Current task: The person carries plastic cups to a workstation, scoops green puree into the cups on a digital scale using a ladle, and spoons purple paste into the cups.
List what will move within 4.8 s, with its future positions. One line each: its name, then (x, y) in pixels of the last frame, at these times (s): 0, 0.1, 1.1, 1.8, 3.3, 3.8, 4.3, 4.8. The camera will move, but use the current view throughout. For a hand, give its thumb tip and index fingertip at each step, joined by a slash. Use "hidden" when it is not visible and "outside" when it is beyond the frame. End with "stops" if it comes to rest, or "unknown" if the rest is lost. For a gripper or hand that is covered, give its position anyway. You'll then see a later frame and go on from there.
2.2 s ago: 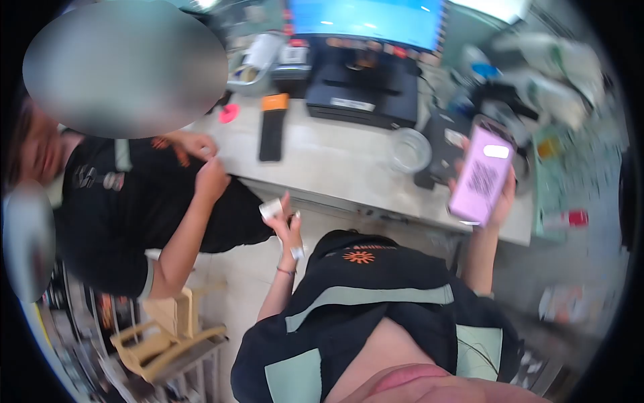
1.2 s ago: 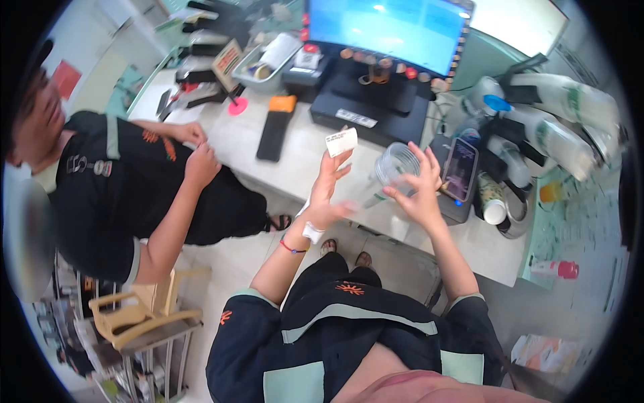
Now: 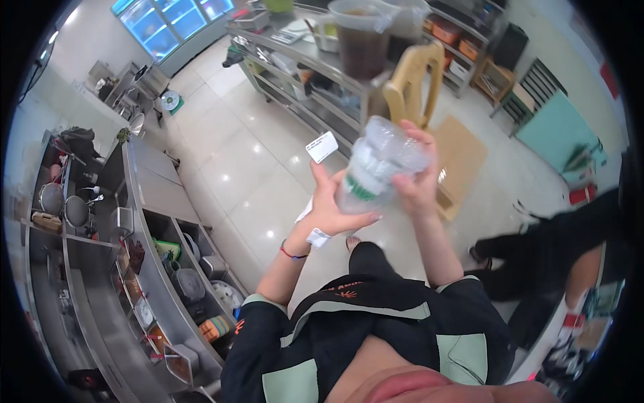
stack of clear plastic cups: (377, 166) (343, 125) outside stops
white order sticker: (322, 147) (289, 117) outside outside outside outside outside outside
white order sticker: (317, 238) (298, 202) (233, 16) outside outside outside outside outside
left hand: (376, 218)/(345, 155) (348, 176)/(325, 133) outside outside outside outside (299, 3)/outside outside
right hand: (396, 174)/(414, 129) (360, 126)/(371, 86) outside outside outside outside outside outside

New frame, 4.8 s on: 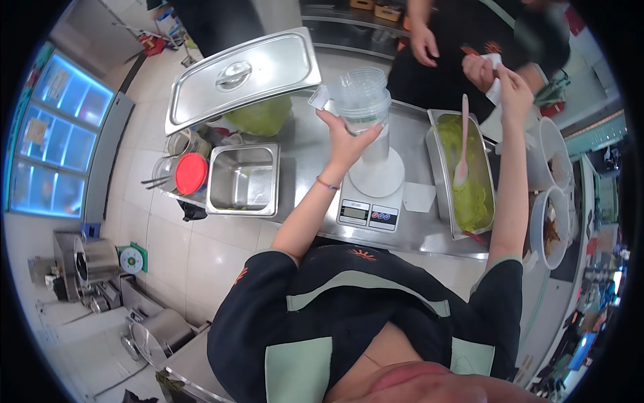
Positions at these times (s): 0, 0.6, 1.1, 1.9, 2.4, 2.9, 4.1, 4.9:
stack of clear plastic cups: (363, 111) (387, 129) (381, 126) (381, 85) (336, 117) stops
clear plastic cup: hidden hidden hidden (343, 166) (371, 169) (382, 157) stops
white order sticker: (319, 97) (344, 105) (331, 100) (311, 133) (334, 153) (348, 153) (470, 95) hidden
white order sticker: (492, 61) (448, 61) (398, 30) hidden hidden hidden hidden hidden
rectangular steel lid: (240, 79) (240, 79) (240, 79) (240, 79) (240, 79) (240, 79) (473, 120) (482, 147)
red-handled ladle: (471, 234) (471, 234) (471, 234) (471, 234) (471, 234) (471, 234) (471, 234) (491, 268)
left hand: (380, 124)/(332, 98) (403, 162)/(373, 117) (393, 163)/(346, 109) (356, 192)/(315, 134) (378, 190)/(361, 144) (382, 190)/(363, 150) (457, 84)/(469, 89) (487, 137)/(491, 141)
right hand: (499, 67)/(500, 67) (458, 51)/(457, 51) (430, 70)/(441, 58) (390, 96)/(403, 91) (399, 132)/(410, 109) (377, 236)/(376, 220) (477, 262)/(485, 254) (509, 285)/(504, 281)

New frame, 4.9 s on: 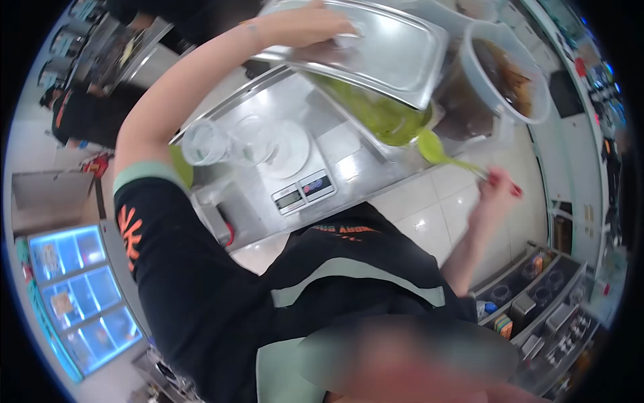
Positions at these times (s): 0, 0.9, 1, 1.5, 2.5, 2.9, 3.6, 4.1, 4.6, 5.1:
stack of clear plastic cups: (207, 143) (207, 143) (207, 143) (207, 143) (207, 143) (207, 143) (209, 101) (212, 128) (248, 203) (91, 223)
white order sticker: hidden hidden (163, 319) (189, 318) (205, 307) (188, 199) (190, 129) (201, 159) hidden hidden
rectangular steel lid: (352, 48) (282, 114) stops
red-handled ladle: (463, 164) (305, 77) (182, 89) (130, 187) (189, 163) (239, 147) (271, 120) (275, 121) (115, 146) (121, 173)
left hand: (339, 38)/(350, 36) (130, 295)/(112, 281) (179, 310)/(158, 309) (200, 288)/(185, 304) (221, 275)/(198, 296) (227, 183)/(197, 187) (221, 104)/(193, 129) (232, 134)/(203, 158) (271, 205)/(235, 200) (111, 219)/(98, 213)
right hand: (497, 172)/(489, 170) (387, 51)/(355, 48) (214, 65)/(196, 58) (123, 191)/(128, 185) (150, 60)/(150, 73) (257, 146)/(242, 138) (298, 95)/(288, 99) (302, 93)/(292, 98) (112, 80)/(115, 94) (117, 174)/(120, 170)

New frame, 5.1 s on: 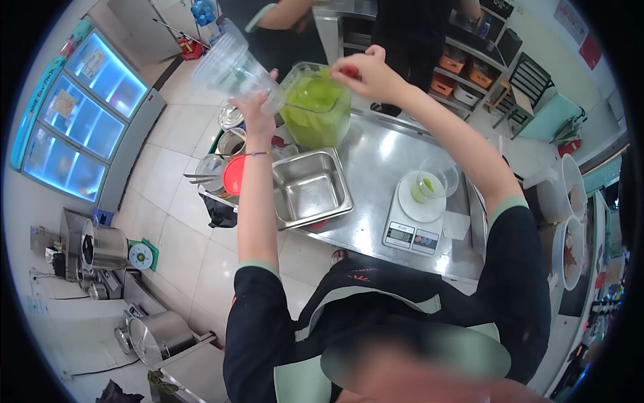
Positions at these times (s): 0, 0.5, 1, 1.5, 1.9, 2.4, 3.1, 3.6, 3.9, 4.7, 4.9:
stack of clear plastic cups: (238, 71) (264, 65) (337, 99) (277, 179) (271, 183) (264, 174) (242, 196) (252, 203) (268, 201) (294, 190) (301, 183)
red-handled ladle: (332, 81) (351, 89) (426, 93) (438, 102) (467, 106) (468, 195) (422, 98) (419, 105) (428, 114) (488, 166) (466, 200)
blender jar of green puree: (315, 106) (328, 109) (391, 116) (394, 121) stops
left hand: (266, 95)/(248, 73) (293, 93)/(282, 70) (362, 138)/(352, 98) (310, 213)/(301, 147) (298, 208)/(288, 153) (284, 195)/(275, 154) (270, 215)/(256, 175) (279, 224)/(259, 182) (307, 222)/(271, 176) (324, 210)/(290, 165) (332, 206)/(298, 160)
right hand: (337, 77)/(337, 78) (353, 91)/(353, 92) (428, 78)/(421, 85) (444, 91)/(436, 97) (513, 101)/(500, 103) (479, 217)/(476, 210) (441, 90)/(435, 91) (442, 87)/(434, 94) (442, 100)/(437, 104) (518, 176)/(510, 164) (477, 219)/(473, 209)

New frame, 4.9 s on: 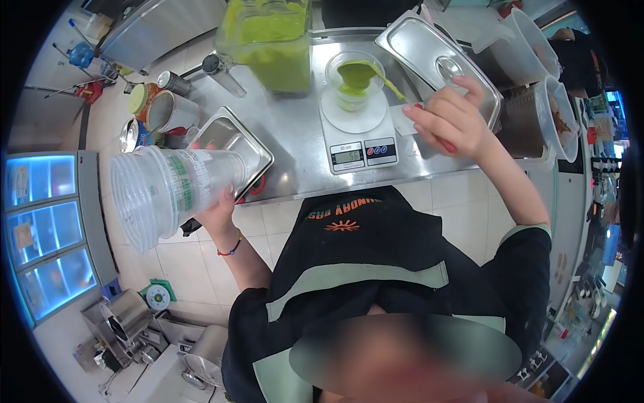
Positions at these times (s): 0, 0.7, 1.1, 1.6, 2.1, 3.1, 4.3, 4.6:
stack of clear plastic cups: (173, 189) (275, 206) (299, 166) stops
clear plastic cup: (353, 83) (353, 83) (353, 83) (353, 83) (353, 83) (357, 79) (207, 88) (186, 88)
white order sticker: hidden hidden hidden (237, 241) (59, 203) hidden (186, 38) (200, 55)
red-handled ladle: (396, 93) (383, 7) (259, 13) (289, 4) (410, 32) (496, 64) outside (264, 24)
left hand: (230, 184)/(178, 154) (326, 202)/(296, 167) (316, 175)/(281, 156) (284, 222)/(234, 213) (152, 211)/(92, 127) (371, 94)/(376, 14) (215, 86)/(181, 41) (233, 116)/(171, 65)
right hand: (424, 112)/(410, 102) outside (250, 12)/(252, 11) outside (448, 30)/(436, 23) (540, 87)/(527, 78) outside (265, 24)/(264, 24)

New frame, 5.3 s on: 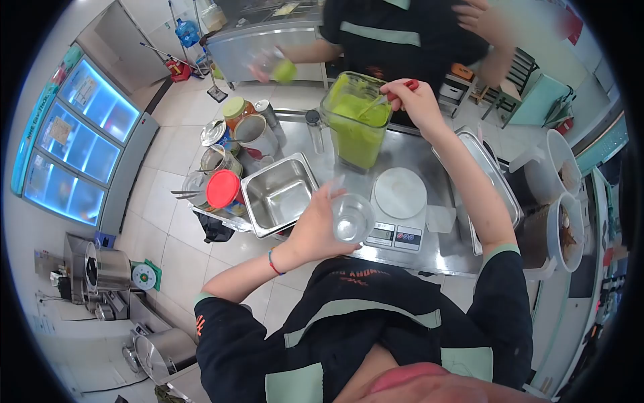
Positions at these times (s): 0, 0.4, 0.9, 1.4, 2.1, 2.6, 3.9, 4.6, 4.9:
stack of clear plastic cups: (349, 219) (346, 201) (343, 178) (340, 139) (321, 139) hidden (294, 136) stops
clear plastic cup: hidden hidden hidden (364, 192) (364, 192) (364, 192) (380, 181) (325, 149) (328, 160)
white order sticker: (336, 185) (326, 161) (323, 126) (291, 83) hidden hidden hidden (282, 133) (284, 139)
red-handled ladle: (374, 103) (386, 94) (387, 100) (394, 101) (383, 98) hidden (395, 105) (365, 114) (363, 118)
left hand: (357, 246)/(336, 181) (352, 228)/(322, 161) (340, 194)/(323, 126) (339, 156)/(288, 98) (333, 94)/(305, 39) unknown
right hand: (389, 87)/(383, 94) (406, 80)/(398, 84) (409, 83)/(401, 85) (417, 85)/(408, 86) (392, 96)/(390, 98) unknown

